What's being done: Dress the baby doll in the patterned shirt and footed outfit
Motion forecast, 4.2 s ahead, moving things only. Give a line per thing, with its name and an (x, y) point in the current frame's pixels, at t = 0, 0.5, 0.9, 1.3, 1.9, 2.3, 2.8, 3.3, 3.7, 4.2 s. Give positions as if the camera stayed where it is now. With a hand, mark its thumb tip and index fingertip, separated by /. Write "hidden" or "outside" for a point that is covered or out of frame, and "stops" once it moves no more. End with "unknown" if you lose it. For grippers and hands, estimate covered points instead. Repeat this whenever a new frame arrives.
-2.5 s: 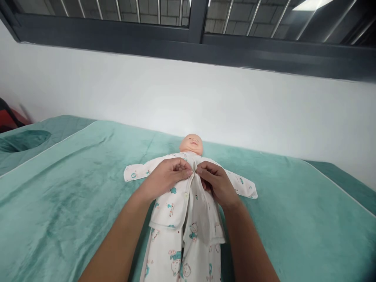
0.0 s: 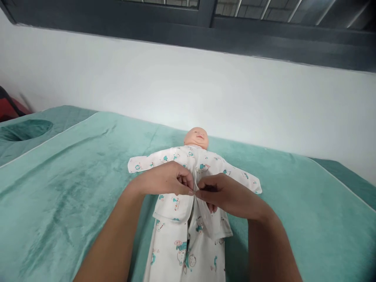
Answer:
left hand: (193, 194)/(190, 195) (196, 190)/(193, 192) (198, 190)/(195, 188) (197, 190)/(194, 187) (185, 193)/(190, 188) (181, 193)/(188, 187) (189, 191)/(190, 186) stops
right hand: (197, 194)/(211, 204) (196, 189)/(200, 198) (199, 190)/(198, 198) (194, 197)/(198, 194) (198, 197)/(198, 192) (200, 198)/(197, 192) (198, 197)/(196, 191) (195, 195)/(197, 190) (196, 189)/(196, 188) (197, 187)/(195, 187)

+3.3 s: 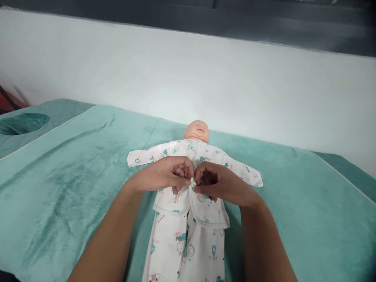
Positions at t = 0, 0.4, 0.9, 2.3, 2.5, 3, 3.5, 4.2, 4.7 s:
left hand: (190, 184)/(191, 180) (189, 183)/(192, 180) (191, 183)/(191, 180) (192, 183)/(192, 181) (190, 183)/(191, 180) (194, 172)/(191, 171) (184, 149)/(186, 152) (197, 159)/(204, 155) (194, 158)/(200, 157)
right hand: (195, 188)/(198, 183) (197, 182)/(196, 182) stops

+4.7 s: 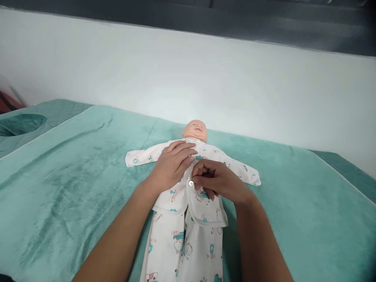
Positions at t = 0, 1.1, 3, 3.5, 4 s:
left hand: (192, 158)/(198, 156) (158, 157)/(156, 146) unknown

